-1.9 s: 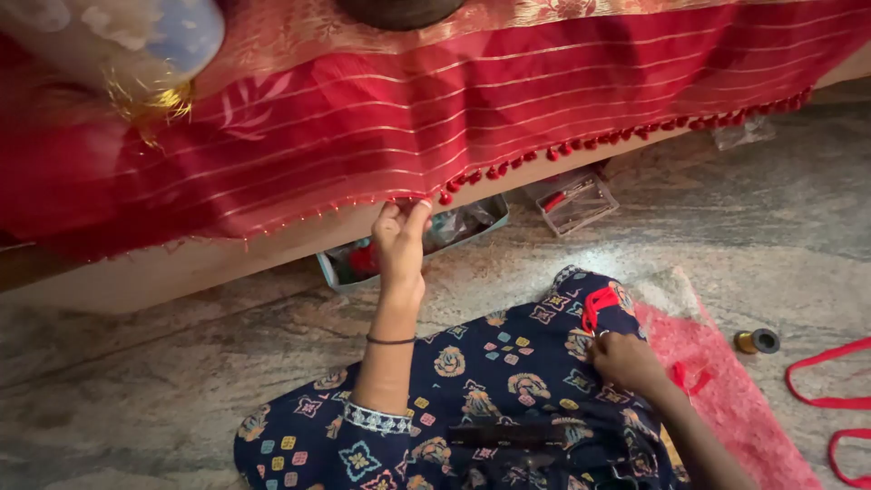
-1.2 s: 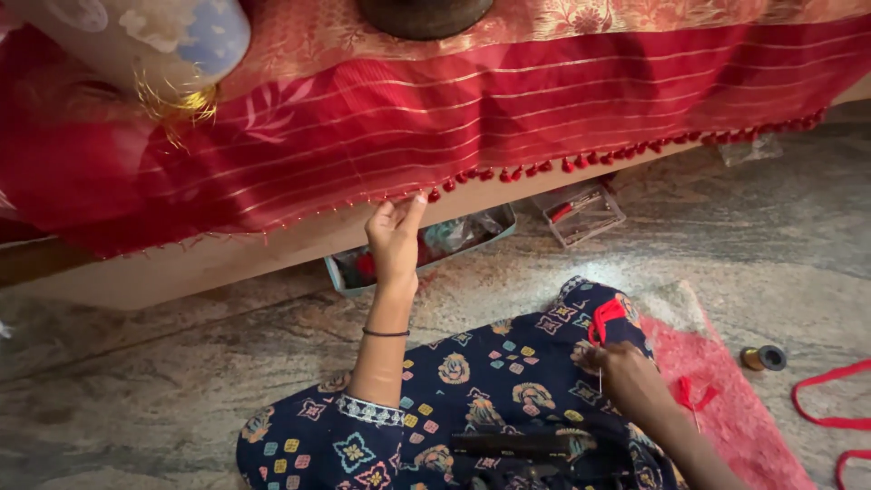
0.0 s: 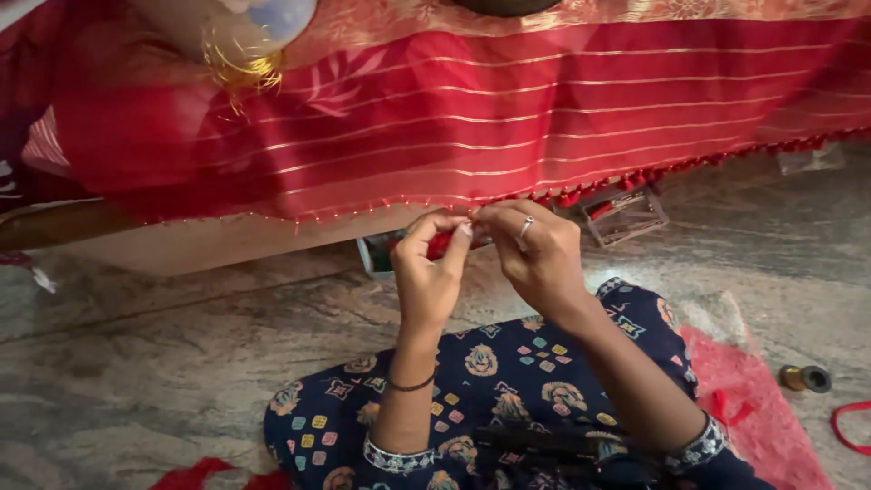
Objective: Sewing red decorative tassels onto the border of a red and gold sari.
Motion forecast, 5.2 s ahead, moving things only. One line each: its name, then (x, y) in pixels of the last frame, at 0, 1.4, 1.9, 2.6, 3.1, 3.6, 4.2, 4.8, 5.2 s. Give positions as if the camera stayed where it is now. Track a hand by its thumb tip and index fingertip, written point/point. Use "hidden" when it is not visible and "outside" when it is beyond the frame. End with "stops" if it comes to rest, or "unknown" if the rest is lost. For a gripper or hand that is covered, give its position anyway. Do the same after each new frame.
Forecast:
red thread tassel bundle: (441, 244) hidden hidden hidden hidden (494, 205) (496, 242) (494, 225) (486, 214)
left hand: (461, 223)/(463, 220) (462, 233)/(473, 234) (462, 231)/(474, 231) (468, 235)/(463, 202) (487, 208)/(503, 203) (486, 204)/(505, 206) (481, 215)/(499, 221) (482, 209)/(505, 213) (478, 214)/(501, 226)
right hand: (489, 222)/(479, 213) (491, 223)/(482, 217) (484, 221)/(478, 216) (489, 222)/(489, 214) (499, 191)/(495, 192) (503, 190)/(498, 185) (514, 180)/(511, 176) (508, 176)/(499, 179) (514, 134)/(515, 137)

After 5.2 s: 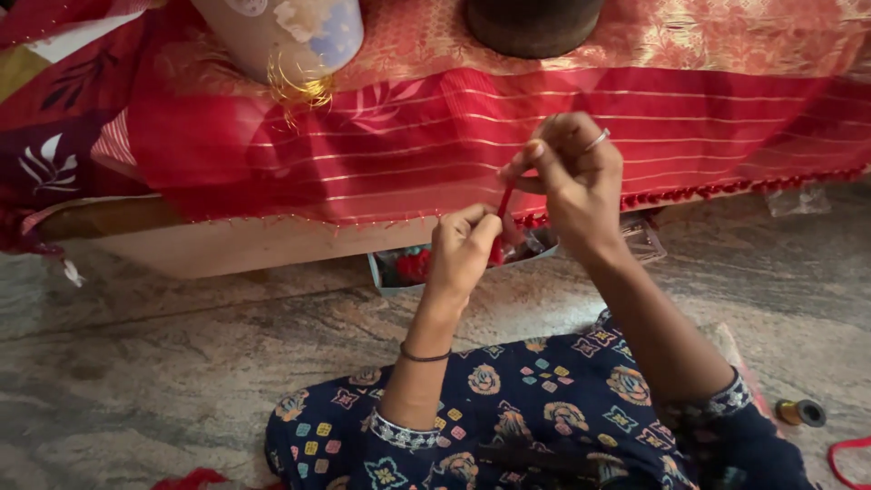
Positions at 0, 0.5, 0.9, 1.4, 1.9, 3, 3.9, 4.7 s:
red thread tassel bundle: (502, 218) (499, 204) (499, 221) (505, 262) (485, 242) (517, 251) (500, 238) (511, 248)
left hand: (493, 219)/(514, 231) (487, 225)/(506, 228) (488, 236)/(493, 198) (498, 239)/(483, 248) (488, 243)/(492, 245) (498, 228)/(515, 225) (495, 239)/(505, 230) (506, 229)/(520, 231)
right hand: (533, 145)/(534, 147) (531, 119)/(534, 121) (554, 161)/(557, 161) (519, 325)/(513, 321) (505, 224)/(500, 231) (538, 277)/(516, 285) (502, 222)/(490, 226) (541, 385)/(539, 375)

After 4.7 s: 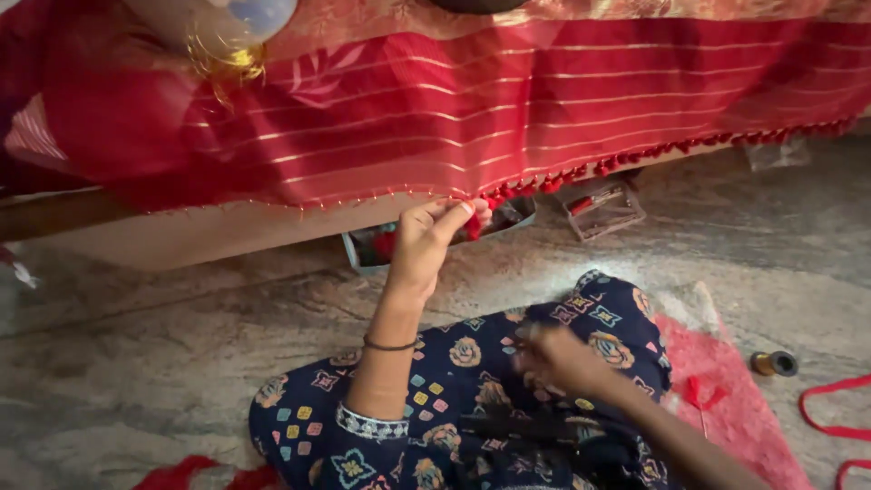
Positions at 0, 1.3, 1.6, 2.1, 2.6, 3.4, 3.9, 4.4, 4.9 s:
red thread tassel bundle: (474, 225) (455, 228) (455, 220) (454, 232) (457, 228) (451, 234) (462, 232) (466, 230) (461, 235)
dark comb: (517, 427) (491, 206) (516, 241) (507, 228) (506, 230) (504, 247) (492, 227) (510, 332) (522, 402)
left hand: (467, 205)/(482, 206) (440, 196)/(459, 201) (442, 195)/(460, 201) (451, 209)/(460, 205) (452, 207)/(468, 207) (447, 210)/(464, 210) (452, 202)/(471, 204) (456, 203)/(476, 207) (450, 205)/(468, 209)
right hand: (519, 361)/(518, 351) (543, 197)/(513, 187) (541, 254)/(528, 238) (541, 228)/(514, 217) (535, 238)/(511, 227) (527, 255)/(504, 245) (549, 224)/(520, 215) (560, 372)/(523, 364) (458, 269)/(459, 259)

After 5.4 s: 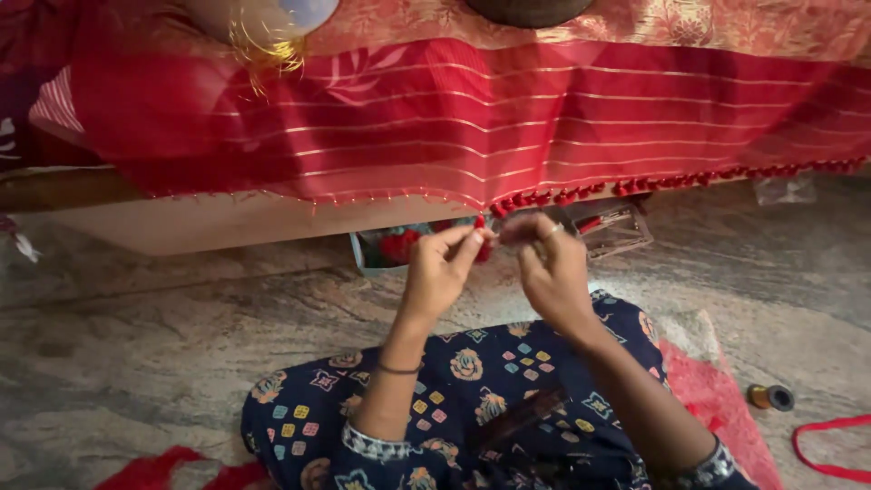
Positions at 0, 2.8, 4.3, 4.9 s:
red thread tassel bundle: (482, 240) (480, 210) (487, 231) (479, 221)
left hand: (483, 232)/(494, 232) (478, 215)/(482, 214) (487, 224)/(491, 227) (485, 228)/(486, 228)

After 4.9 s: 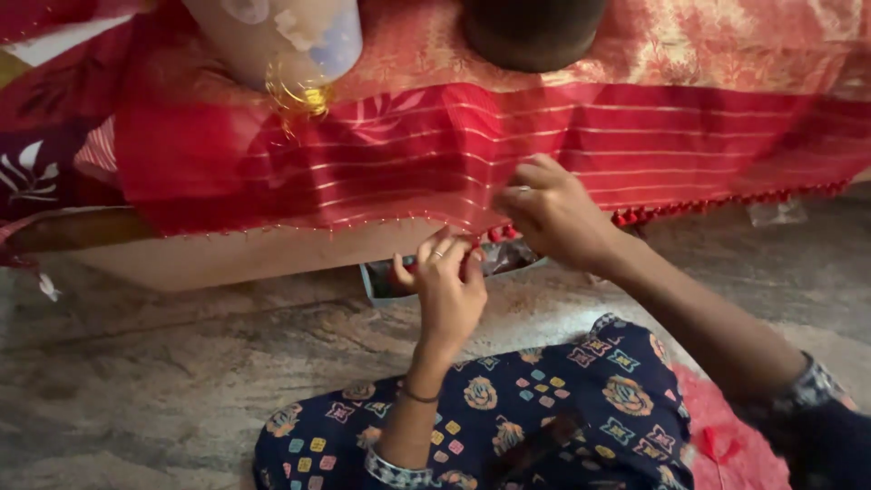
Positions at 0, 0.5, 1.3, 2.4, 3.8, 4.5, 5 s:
red thread tassel bundle: (475, 246) (463, 251) (471, 248) (464, 252) (486, 253) (493, 250) (494, 254)
left hand: (480, 254)/(481, 253) (472, 256)/(466, 247) (473, 256)/(478, 255) (467, 254)/(464, 247) (489, 259)/(489, 254) (494, 258)/(490, 262) (492, 266)/(482, 261)
right hand: (499, 214)/(492, 207) (461, 238)/(458, 227) (479, 256)/(478, 244) (494, 247)/(486, 238) (507, 266)/(504, 253) (505, 247)/(503, 243) (501, 250)/(494, 250)

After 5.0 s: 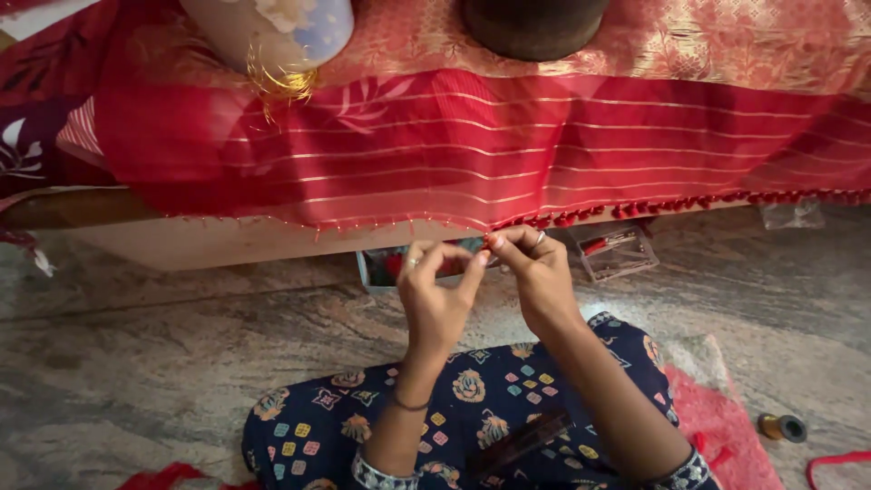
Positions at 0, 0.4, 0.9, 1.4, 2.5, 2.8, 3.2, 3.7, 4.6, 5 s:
left hand: (484, 256)/(474, 251) (480, 242)/(480, 234) (484, 241)/(477, 237) (474, 233)/(474, 232) (486, 241)/(488, 240) (488, 243)/(485, 235) (491, 239)/(484, 233) (489, 240)/(485, 239) (482, 215)/(491, 239) (490, 233)/(477, 220)
right hand: (496, 240)/(489, 240) (511, 238)/(504, 239) (501, 237)/(503, 229) (500, 240)/(502, 236) (504, 255)/(505, 254) (509, 240)/(506, 232) (506, 235)/(502, 224) (508, 246)/(507, 243) (521, 227)/(519, 229) (600, 487)/(562, 473)

